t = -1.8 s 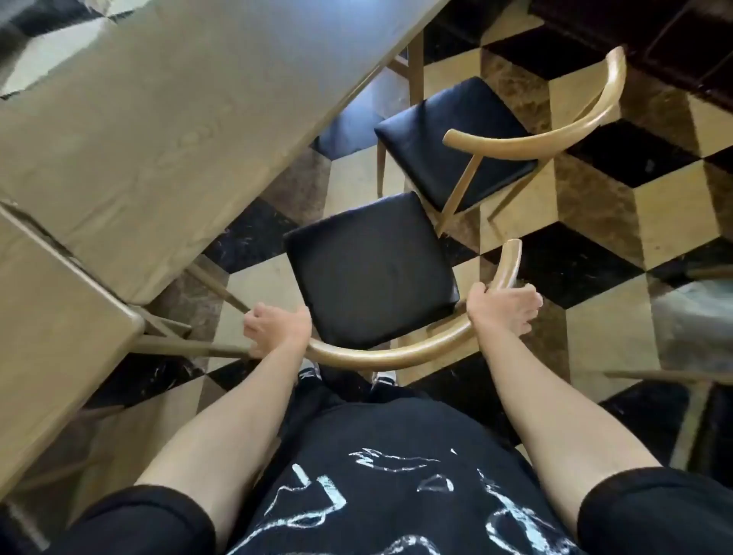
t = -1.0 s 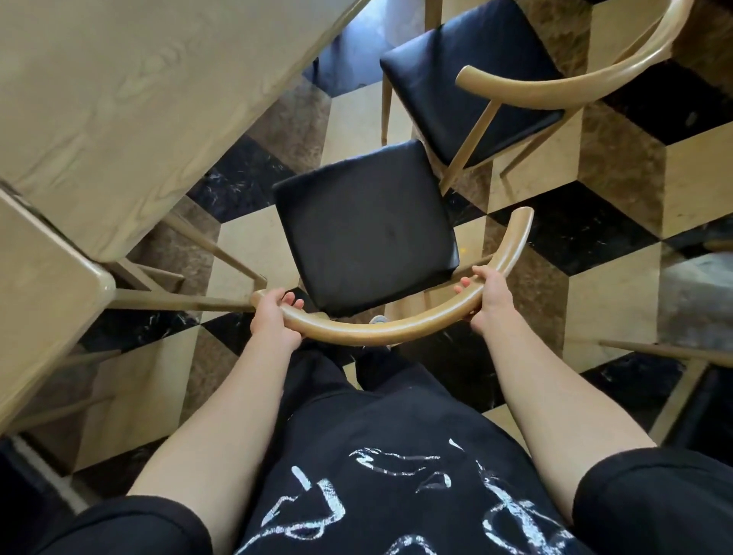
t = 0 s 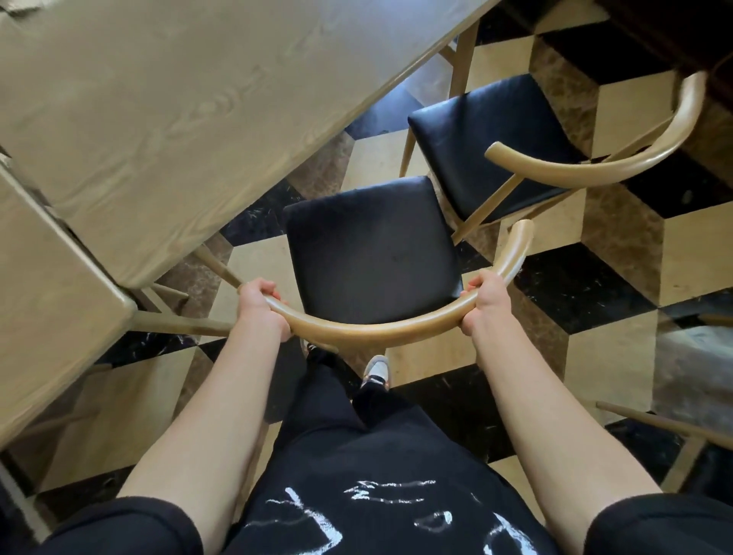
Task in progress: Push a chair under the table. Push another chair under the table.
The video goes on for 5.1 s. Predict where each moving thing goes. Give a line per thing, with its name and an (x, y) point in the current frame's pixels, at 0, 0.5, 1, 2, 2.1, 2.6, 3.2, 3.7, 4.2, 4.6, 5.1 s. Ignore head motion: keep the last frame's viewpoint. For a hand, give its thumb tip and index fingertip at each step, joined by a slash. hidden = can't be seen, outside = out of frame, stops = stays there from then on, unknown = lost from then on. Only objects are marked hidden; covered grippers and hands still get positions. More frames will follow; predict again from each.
wooden chair with black seat: (373, 257) (333, 233) (315, 224) (310, 234) (310, 234) (308, 235) (312, 215) stops
wooden chair with black seat: (502, 151) (502, 151) (502, 151) (502, 151) (502, 151) (502, 151) (502, 151) (502, 151) (502, 151) (495, 148) (488, 157)
left hand: (278, 284)/(274, 286) (220, 257)/(212, 264) (208, 238)/(203, 246) (218, 264)/(214, 266) (217, 263)/(216, 265) (213, 266)/(205, 279) (320, 211)/(296, 209) (509, 189)/(501, 185) (607, 182)/(603, 172) (600, 174)/(586, 146) (591, 178)/(577, 166)
right hand: (467, 281)/(467, 282) (411, 212)/(415, 215) (378, 175)/(384, 176) (365, 188)/(369, 186) (364, 188)/(367, 187) (371, 190)/(382, 194) (413, 197)/(410, 202) (544, 212)/(546, 208) (651, 226)/(652, 223) (679, 166)/(686, 154) (686, 155)/(661, 133)

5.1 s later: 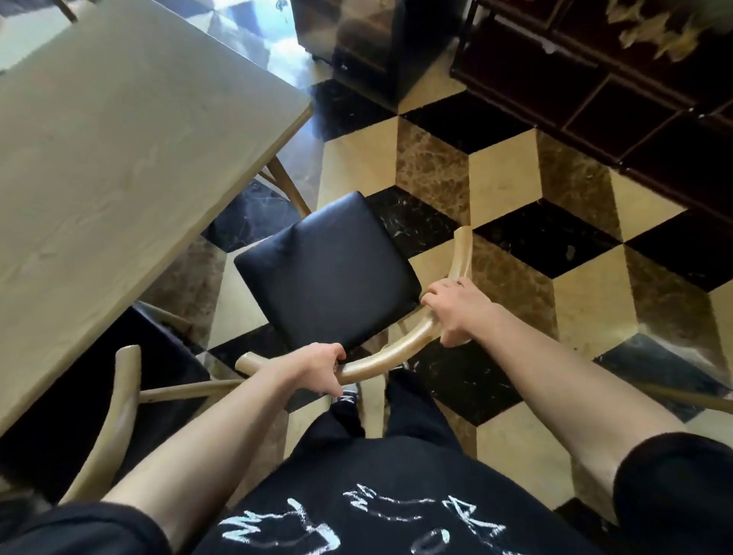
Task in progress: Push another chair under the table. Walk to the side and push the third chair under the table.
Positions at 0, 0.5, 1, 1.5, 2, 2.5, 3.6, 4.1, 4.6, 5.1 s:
wooden chair with black seat: (332, 280) (334, 286) (330, 278) (293, 270) (272, 276) (263, 275) (272, 280) (286, 308) stops
left hand: (341, 392)/(345, 359) (348, 386)/(344, 378) (327, 361)/(318, 356) (253, 331)/(240, 321) (210, 329)/(193, 319) (196, 313)/(197, 303) (252, 309)/(238, 300) (290, 192)/(280, 196) (376, 96)/(365, 100) (399, 49)/(386, 54)
right hand: (446, 339)/(428, 305) (459, 310)/(447, 308) (436, 293)/(431, 282) (360, 237)/(355, 225) (318, 223)/(305, 211) (291, 207)/(282, 200) (315, 230)/(305, 216) (323, 175)/(324, 169) (393, 102)/(393, 101) (418, 50)/(417, 50)

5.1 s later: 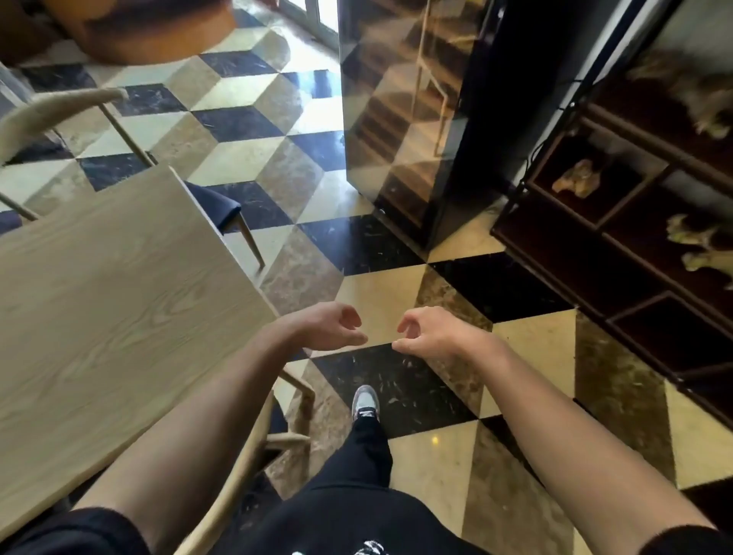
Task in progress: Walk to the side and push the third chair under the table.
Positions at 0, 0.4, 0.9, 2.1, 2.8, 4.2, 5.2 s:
left hand: (368, 337)/(360, 322) (384, 243)/(378, 238) (378, 165)/(371, 169) (257, 55)/(252, 61) (186, 20)/(182, 26) (37, 24)/(38, 39) outside
right hand: (391, 341)/(398, 327) (399, 237)/(405, 231) (391, 154)/(393, 152) (271, 52)/(271, 56) (201, 21)/(200, 26) (40, 7)/(39, 13) outside

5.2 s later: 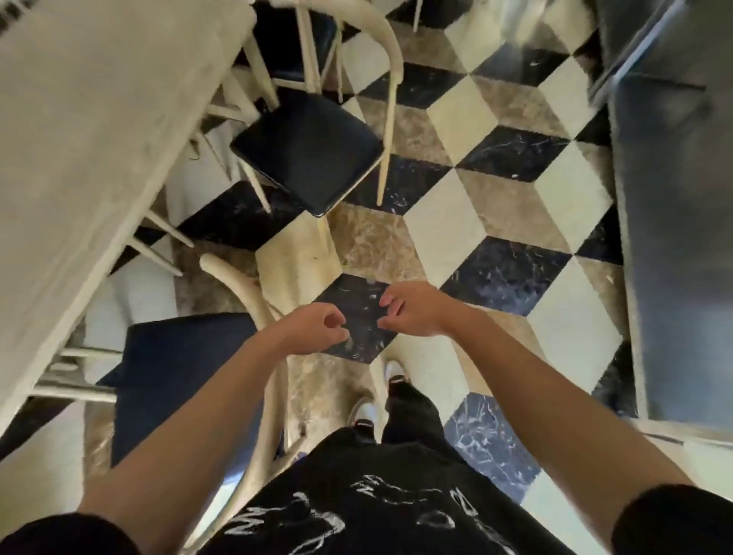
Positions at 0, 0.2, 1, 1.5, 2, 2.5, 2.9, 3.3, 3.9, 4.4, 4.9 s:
wooden chair with black seat: (183, 383) (183, 383) (183, 383) (197, 397) (194, 395) (200, 381) (211, 339) (195, 306) (155, 312) stops
left hand: (347, 331)/(343, 325) (308, 326)/(303, 322) (221, 473)/(182, 530) (208, 503)/(222, 508) (214, 494)/(216, 499) (198, 488)/(196, 496) (156, 439)/(159, 444) (117, 393)/(113, 397) (61, 388)/(58, 389) (87, 389)/(77, 395) (80, 393)/(91, 402)
right hand: (379, 319)/(381, 306) (336, 298)/(339, 288) (233, 301)/(254, 295) (223, 305)/(237, 307) (233, 306)/(235, 307) (218, 290)/(222, 287) (228, 245)/(231, 247) (222, 224)/(226, 223) (175, 235)/(177, 229) (188, 245)/(186, 237) (188, 242)/(191, 245)

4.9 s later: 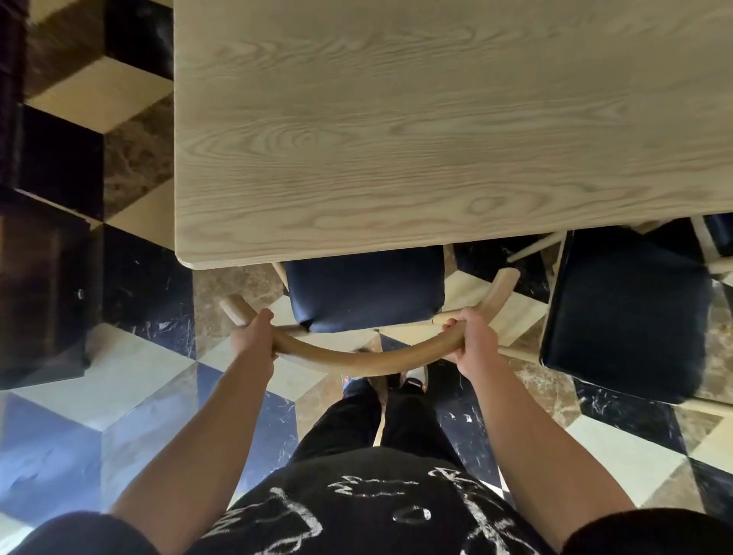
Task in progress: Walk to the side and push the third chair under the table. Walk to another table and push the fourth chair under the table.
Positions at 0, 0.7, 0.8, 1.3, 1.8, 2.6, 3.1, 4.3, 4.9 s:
wooden chair with black seat: (366, 295) (454, 282) stops
left hand: (269, 314)/(265, 324) (339, 334)/(340, 348) (366, 343)/(362, 355) (668, 448)/(646, 421) outside outside outside outside outside
right hand: (454, 317)/(452, 318) (516, 373)/(514, 381) (546, 391)/(542, 400) (692, 486)/(681, 482) outside outside outside outside outside

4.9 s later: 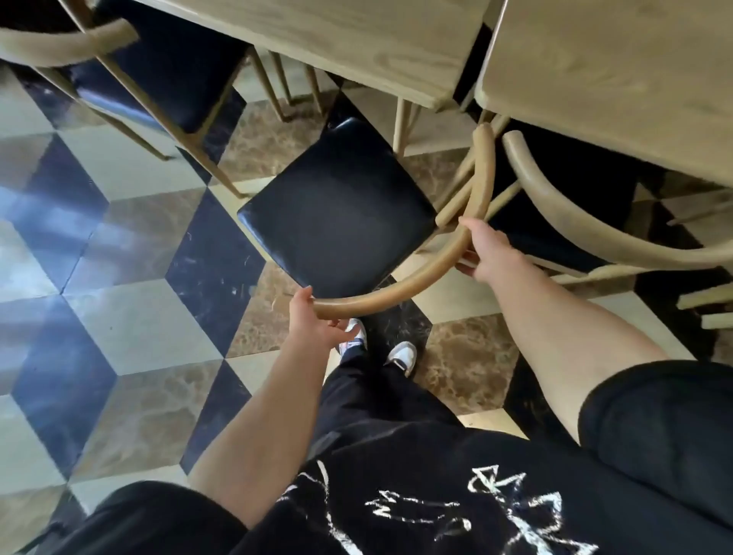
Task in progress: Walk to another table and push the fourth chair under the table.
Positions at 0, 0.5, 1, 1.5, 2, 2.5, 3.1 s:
wooden chair with black seat: (341, 215) (335, 210) (315, 190) (300, 166) (289, 154) (301, 154) (306, 162)
left hand: (321, 282)/(332, 296) (312, 272)/(311, 279) (241, 196)/(238, 200) (187, 125)/(181, 127) (146, 58)/(137, 54) (176, 69)/(167, 58) (186, 79)/(193, 72)
right hand: (456, 219)/(464, 231) (438, 208)/(445, 221) (420, 148)/(423, 163) (383, 131)/(381, 134) (323, 118)/(324, 123) (328, 116)/(330, 119) (337, 130)/(336, 136)

